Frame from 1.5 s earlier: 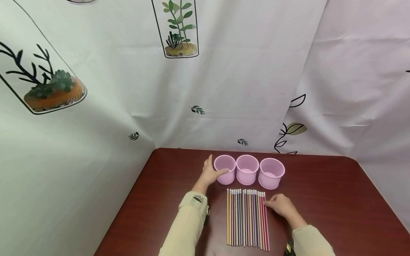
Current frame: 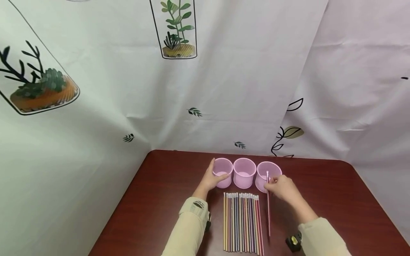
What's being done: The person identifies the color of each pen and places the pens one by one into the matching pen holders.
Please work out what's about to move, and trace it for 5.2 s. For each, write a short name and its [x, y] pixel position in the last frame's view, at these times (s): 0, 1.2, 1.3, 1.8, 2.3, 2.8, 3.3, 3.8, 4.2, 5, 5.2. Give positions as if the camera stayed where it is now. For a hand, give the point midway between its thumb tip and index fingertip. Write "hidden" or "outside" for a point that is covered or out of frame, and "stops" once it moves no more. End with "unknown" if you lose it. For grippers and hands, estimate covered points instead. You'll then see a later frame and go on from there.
red pencil with white eraser: [268, 205] [277, 156] [277, 157] [278, 166] [277, 168] stops
right hand: [268, 189] [283, 147] [284, 150] [285, 159] [285, 165] [286, 167] [288, 162] [259, 208] stops

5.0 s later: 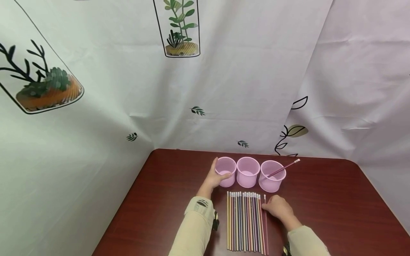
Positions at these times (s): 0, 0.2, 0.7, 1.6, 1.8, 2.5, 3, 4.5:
red pencil with white eraser: [267, 225] [266, 223] [267, 213] [270, 194] [270, 192] [273, 176] [277, 167] [286, 170]
right hand: [265, 210] [265, 209] [264, 198] [267, 179] [268, 175] [273, 162] [280, 155] [293, 167]

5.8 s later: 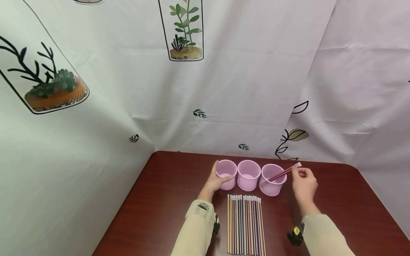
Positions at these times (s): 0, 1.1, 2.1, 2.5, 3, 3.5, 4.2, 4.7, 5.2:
red pencil with white eraser: [261, 226] [261, 226] [265, 227] [266, 226] [267, 222] [266, 215] [270, 195] [279, 177] [292, 165]
right hand: [292, 170] [262, 210] [264, 212] [266, 211] [265, 204] [265, 195] [273, 177] [289, 165] [304, 158]

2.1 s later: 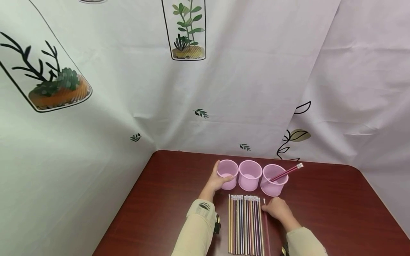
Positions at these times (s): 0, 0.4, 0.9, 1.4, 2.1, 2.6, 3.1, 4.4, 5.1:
red pencil with white eraser: [267, 228] [268, 226] [268, 222] [268, 216] [272, 195] [281, 177] [294, 166] [289, 174] [288, 174]
right hand: [265, 212] [267, 211] [267, 205] [267, 195] [275, 178] [291, 166] [306, 158] [298, 172] [295, 173]

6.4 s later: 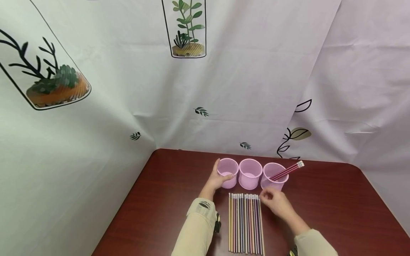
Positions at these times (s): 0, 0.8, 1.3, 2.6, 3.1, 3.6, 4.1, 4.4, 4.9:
red pencil with white eraser: [258, 224] [257, 224] [256, 223] [262, 195] [264, 183] [272, 171] [286, 160] [291, 161] [291, 172]
right hand: [260, 199] [257, 212] [255, 212] [261, 184] [265, 172] [274, 162] [290, 152] [297, 155] [298, 171]

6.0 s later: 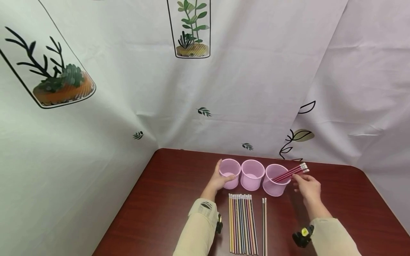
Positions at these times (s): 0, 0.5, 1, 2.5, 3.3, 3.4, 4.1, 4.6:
red pencil with white eraser: [249, 224] [249, 224] [249, 224] [249, 224] [250, 224] [251, 224] [252, 211] [258, 197]
right hand: [296, 178] [294, 178] [293, 176] [249, 214] [248, 215] [248, 214] [248, 199] [256, 185]

